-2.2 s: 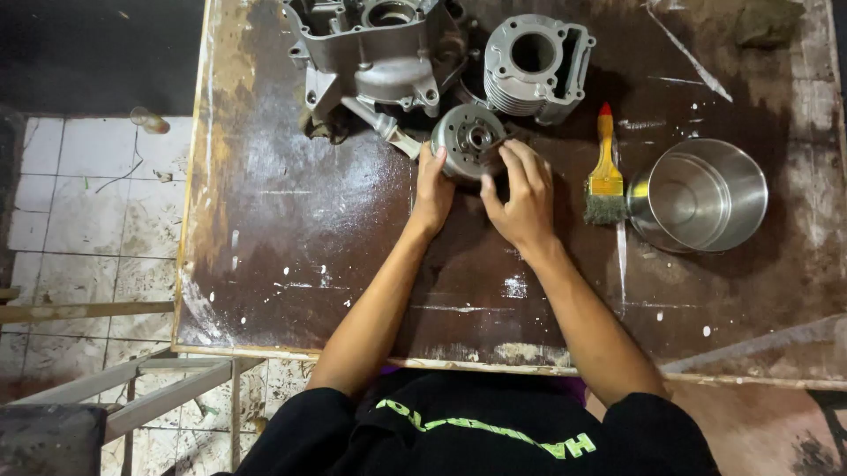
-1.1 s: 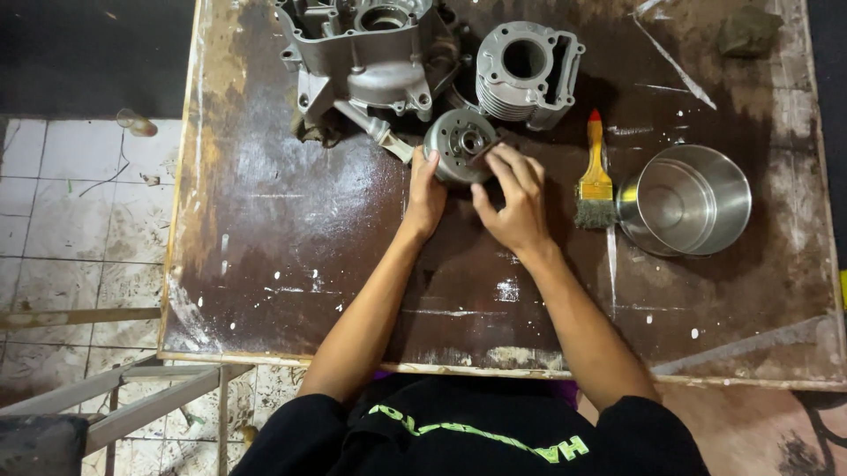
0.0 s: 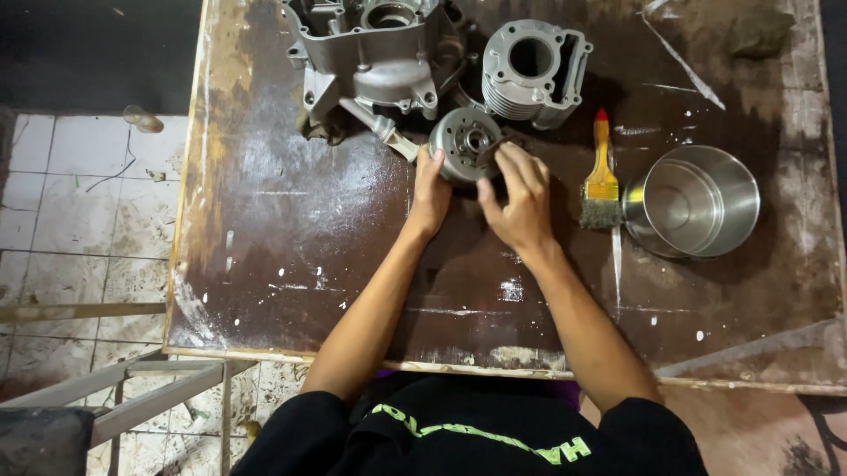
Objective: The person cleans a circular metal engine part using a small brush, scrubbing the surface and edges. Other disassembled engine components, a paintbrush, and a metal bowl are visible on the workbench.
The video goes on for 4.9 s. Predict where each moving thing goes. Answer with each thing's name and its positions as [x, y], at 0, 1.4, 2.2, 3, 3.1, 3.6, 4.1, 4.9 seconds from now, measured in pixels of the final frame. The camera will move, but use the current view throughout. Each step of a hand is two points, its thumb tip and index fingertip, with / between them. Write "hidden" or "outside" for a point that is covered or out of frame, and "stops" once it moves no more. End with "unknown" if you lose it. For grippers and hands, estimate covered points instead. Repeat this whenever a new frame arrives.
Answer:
right hand: [484, 179]/[499, 152] [483, 181]/[495, 153] [475, 186]/[491, 155] [469, 194]/[487, 159] [463, 204]/[477, 163] [469, 196]/[491, 156] [477, 183]/[494, 153] [479, 179]/[489, 156]

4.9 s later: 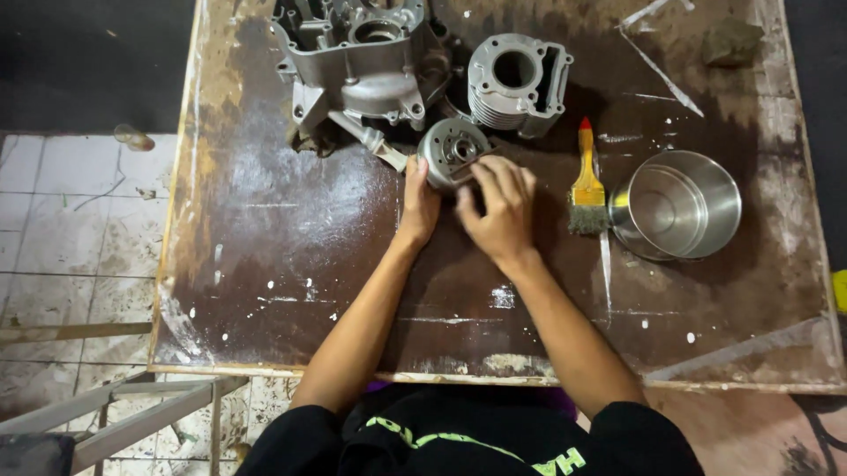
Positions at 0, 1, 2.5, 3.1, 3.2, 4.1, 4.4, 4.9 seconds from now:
round metal flywheel rotor: [454, 152] [454, 150] [452, 152] [450, 152] [452, 155] [453, 157] [453, 157] [453, 172]
left hand: [419, 161]/[435, 153] [417, 159]/[435, 150] [415, 162]/[433, 153] [416, 160]/[433, 152] [416, 163]/[433, 153] [424, 166]/[435, 156] [425, 166]/[435, 158] [435, 176]/[436, 165]
right hand: [465, 189]/[474, 167] [454, 202]/[465, 165] [460, 197]/[473, 169] [452, 206]/[464, 188] [464, 195]/[473, 184] [466, 189]/[482, 158] [470, 193]/[480, 164] [467, 200]/[481, 183]

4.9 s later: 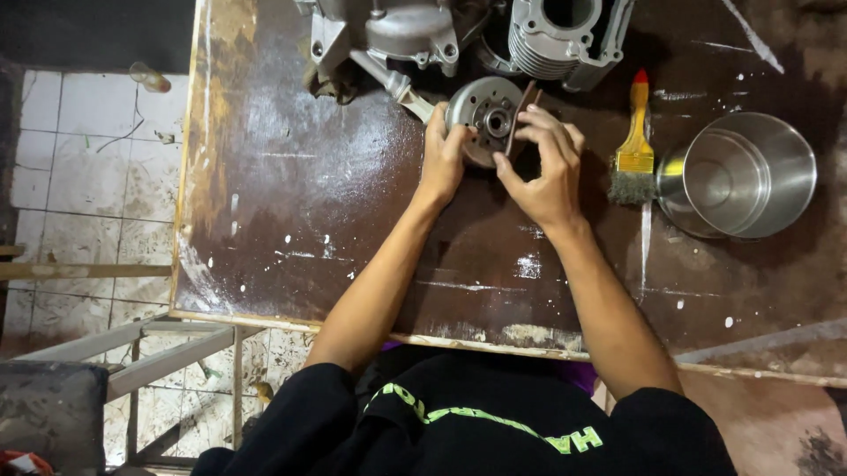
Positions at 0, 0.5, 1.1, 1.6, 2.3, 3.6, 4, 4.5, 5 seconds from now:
folded brown sandpaper strip: [520, 118] [520, 115] [522, 110] [519, 94] [518, 118] [523, 121] [520, 112] [521, 106] [525, 124]
right hand: [501, 156]/[518, 137] [514, 161]/[513, 138] [511, 160]/[517, 122] [518, 147]/[516, 115] [524, 161]/[523, 137] [495, 174]/[538, 106] [488, 178]/[531, 103] [510, 167]/[528, 102] [512, 166]/[522, 133]

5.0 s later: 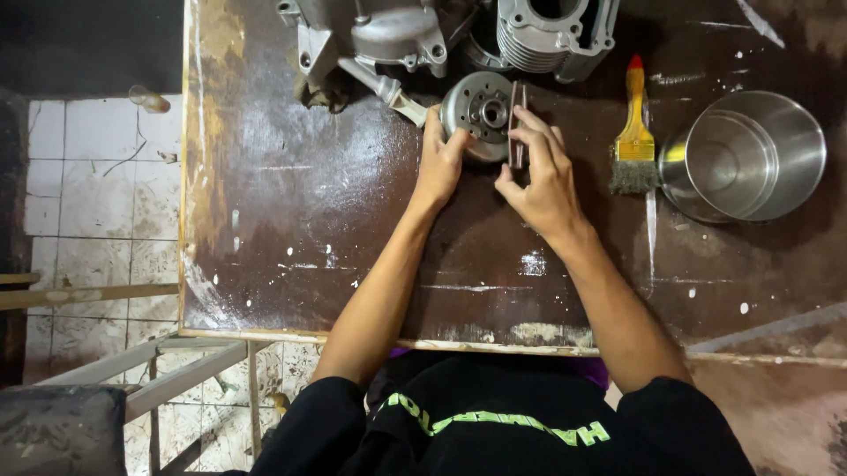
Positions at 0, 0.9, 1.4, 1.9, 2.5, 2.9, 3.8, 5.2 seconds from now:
folded brown sandpaper strip: [517, 122] [515, 106] [520, 90] [520, 105] [519, 105] [518, 80] [513, 91] [518, 90]
right hand: [507, 165]/[515, 131] [510, 152]/[517, 111] [492, 152]/[524, 93] [474, 181]/[524, 99] [470, 178]/[519, 100] [479, 161]/[517, 89] [479, 168]/[519, 91] [478, 173]/[512, 110]

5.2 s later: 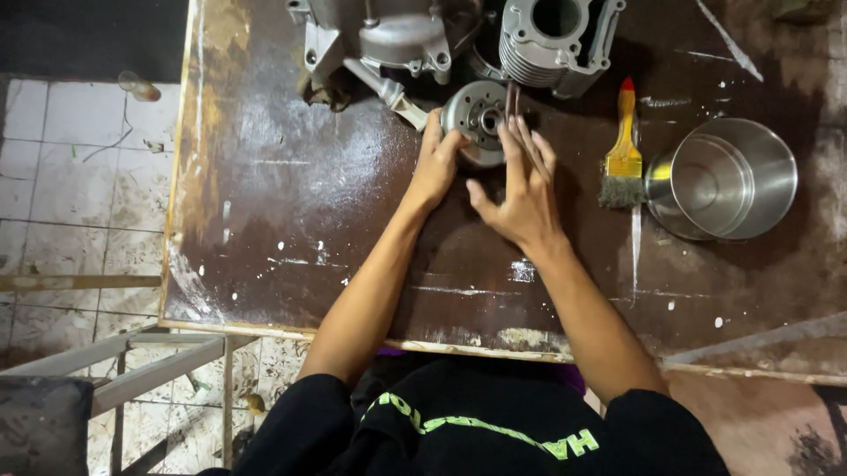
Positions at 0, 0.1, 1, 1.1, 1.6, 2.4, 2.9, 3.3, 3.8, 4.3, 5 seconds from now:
round metal flywheel rotor: [479, 123] [480, 125] [479, 123] [478, 123] [481, 126] [482, 120] [483, 128] [484, 129] [486, 130] [498, 142] [514, 127]
folded brown sandpaper strip: [512, 106] [511, 99] [507, 101] [508, 107] [510, 105] [512, 122] [519, 116] [518, 125] [545, 121] [568, 122] [602, 115]
left hand: [458, 132]/[461, 113] [460, 133]/[463, 114] [462, 128]/[462, 115] [460, 128]/[461, 109] [465, 131]/[465, 115] [461, 127]/[462, 111] [461, 134]/[464, 119] [464, 132]/[467, 117] [462, 132]/[465, 117] [471, 149]/[485, 124] [522, 192]/[521, 134]
right hand: [471, 181]/[506, 124] [472, 171]/[508, 111] [486, 157]/[516, 105] [482, 167]/[518, 114] [488, 161]/[522, 112] [481, 183]/[517, 129] [487, 169]/[520, 120] [482, 185]/[511, 138] [573, 142]/[585, 118] [532, 139]/[539, 119] [556, 129]/[562, 134]

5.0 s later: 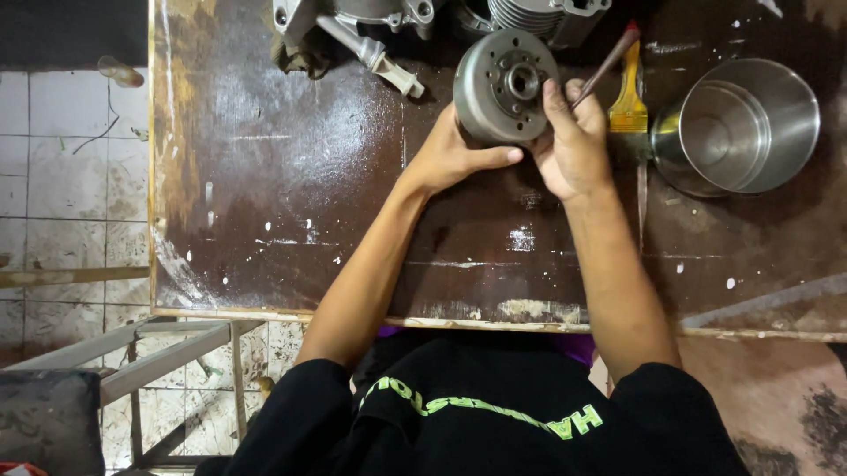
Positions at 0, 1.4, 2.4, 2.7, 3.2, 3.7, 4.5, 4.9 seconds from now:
round metal flywheel rotor: [506, 87] [475, 92] [468, 90] [469, 87] [469, 91] stops
folded brown sandpaper strip: [603, 66] [505, 68] [498, 71] [509, 88] [511, 93] [512, 102] [504, 81] [500, 87]
left hand: [517, 160]/[514, 94] [440, 69]/[444, 66] [443, 71]/[447, 74] [443, 68]/[443, 64] [443, 73]/[443, 70] stops
right hand: [552, 86]/[559, 91] [497, 126]/[506, 77] [486, 123]/[531, 34] [506, 111]/[529, 59] [519, 107]/[521, 97] [504, 118]/[517, 107] [502, 108]/[505, 93] [490, 134]/[501, 99]

